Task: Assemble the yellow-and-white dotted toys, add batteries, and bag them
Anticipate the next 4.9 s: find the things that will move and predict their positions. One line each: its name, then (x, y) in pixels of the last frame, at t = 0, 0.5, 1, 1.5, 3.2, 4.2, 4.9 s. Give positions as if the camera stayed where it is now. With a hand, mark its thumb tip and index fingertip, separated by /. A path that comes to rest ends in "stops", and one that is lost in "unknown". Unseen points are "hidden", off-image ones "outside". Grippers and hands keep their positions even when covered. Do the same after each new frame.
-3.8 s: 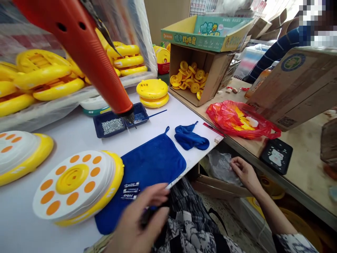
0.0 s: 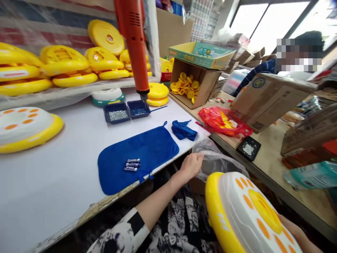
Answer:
yellow-and-white toy with orange dots and yellow center: (252, 216) (236, 214) (224, 196) (212, 209) (14, 236) hidden hidden
clear plastic bag: (216, 160) (209, 151) (213, 148) (204, 151) outside hidden outside
left hand: (203, 153)/(204, 163) (216, 170)/(221, 164) (211, 176)/(215, 170) (191, 160)/(196, 160) outside unknown
right hand: (269, 207)/(243, 201) (259, 204)/(248, 186) (241, 194)/(231, 187) (229, 198)/(217, 185) unknown

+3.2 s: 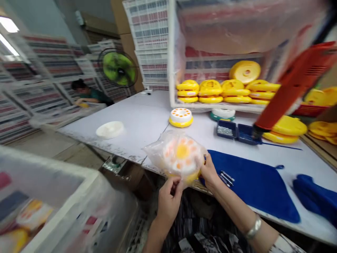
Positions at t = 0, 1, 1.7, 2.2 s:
yellow-and-white toy with orange dots and yellow center: (183, 157) (142, 169) (171, 242) (193, 244)
clear plastic bag: (173, 155) (142, 171) outside outside
left hand: (183, 182)/(183, 184) (126, 195)/(122, 194) outside outside

